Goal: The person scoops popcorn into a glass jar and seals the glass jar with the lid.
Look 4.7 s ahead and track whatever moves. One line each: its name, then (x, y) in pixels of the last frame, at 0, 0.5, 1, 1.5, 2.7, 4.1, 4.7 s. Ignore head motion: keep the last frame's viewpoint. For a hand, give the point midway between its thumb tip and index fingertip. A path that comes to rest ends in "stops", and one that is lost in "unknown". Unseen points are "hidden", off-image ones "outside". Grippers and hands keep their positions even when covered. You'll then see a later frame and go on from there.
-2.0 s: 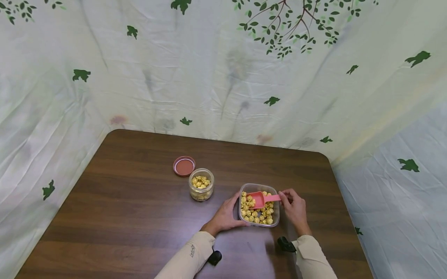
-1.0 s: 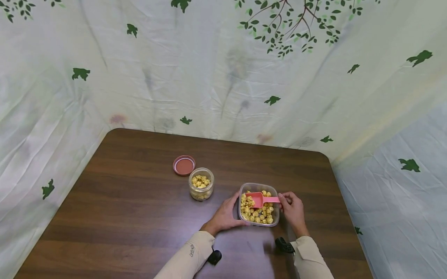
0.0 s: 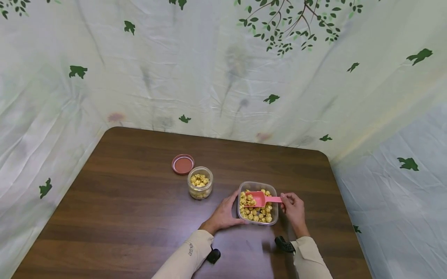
pink plastic scoop: (263, 199) (266, 200) (267, 198) (267, 196) (268, 184) (253, 169) (243, 168)
left hand: (238, 204) (238, 204) (238, 205) (237, 205) (234, 184) (200, 170) (193, 176)
right hand: (275, 196) (279, 198) (281, 197) (281, 195) (283, 184) (268, 168) (258, 166)

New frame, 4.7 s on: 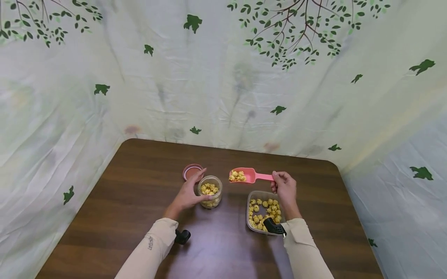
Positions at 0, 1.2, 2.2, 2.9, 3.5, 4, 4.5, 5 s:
pink plastic scoop: (251, 176) (238, 180) (231, 181) (228, 180) (232, 178) (243, 176) (256, 178) (268, 182)
left hand: (203, 183) (203, 187) (204, 188) (204, 188) (203, 187) (205, 183) (212, 178) (223, 177)
right hand: (266, 174) (252, 176) (245, 175) (241, 173) (248, 174) (261, 174) (274, 175) (286, 178)

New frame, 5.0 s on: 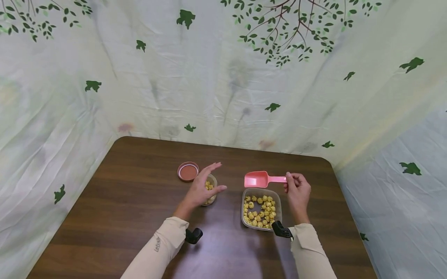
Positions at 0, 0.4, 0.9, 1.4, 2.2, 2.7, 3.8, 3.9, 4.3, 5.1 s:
pink plastic scoop: (262, 179) (268, 184) (275, 189) (279, 195) (280, 203) (279, 207) (278, 210) (277, 211) (273, 213) (268, 215)
left hand: (217, 175) (224, 179) (230, 184) (235, 193) (239, 207) (241, 211) stops
right hand: (280, 175) (286, 178) (293, 182) (296, 187) (296, 193) (295, 196) (289, 199) (288, 200) (285, 202) (283, 208)

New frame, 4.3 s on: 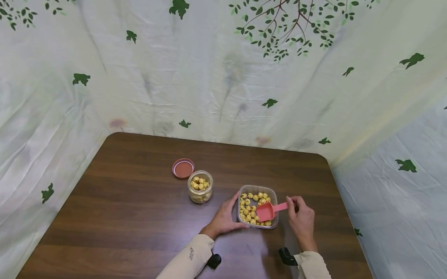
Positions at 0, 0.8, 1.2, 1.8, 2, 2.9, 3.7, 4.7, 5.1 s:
pink plastic scoop: (270, 211) (265, 212) (260, 213) (260, 213) (260, 213) (263, 212) (267, 210) (270, 197) (268, 190)
left hand: (238, 208) (238, 209) (238, 209) (238, 208) (238, 208) (238, 208) (238, 208) (232, 203) (231, 193)
right hand: (282, 200) (279, 205) (275, 208) (274, 208) (274, 208) (277, 208) (281, 209) (286, 196) (284, 188)

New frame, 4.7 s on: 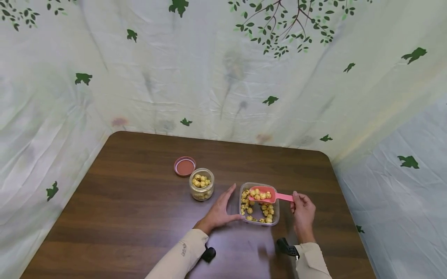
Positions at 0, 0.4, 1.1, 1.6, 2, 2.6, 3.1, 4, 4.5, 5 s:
pink plastic scoop: (271, 195) (269, 187) (260, 177) (251, 171) (242, 169) (232, 170) (229, 170) (219, 173) stops
left hand: (233, 200) (232, 190) (226, 177) (209, 172) (197, 175) (194, 181) stops
right hand: (287, 193) (285, 186) (276, 175) (267, 171) (258, 168) (248, 168) (244, 168) (232, 168) (234, 167) (238, 168)

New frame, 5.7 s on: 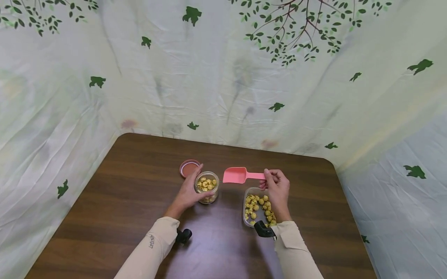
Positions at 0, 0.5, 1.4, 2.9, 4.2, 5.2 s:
pink plastic scoop: (241, 175) (256, 177) (273, 186) (274, 204) (270, 205) (264, 207)
left hand: (202, 179) (213, 175) (234, 184) (241, 207) (244, 210) unknown
right hand: (259, 172) (274, 173) (291, 181) (290, 199) (285, 202) (278, 203)

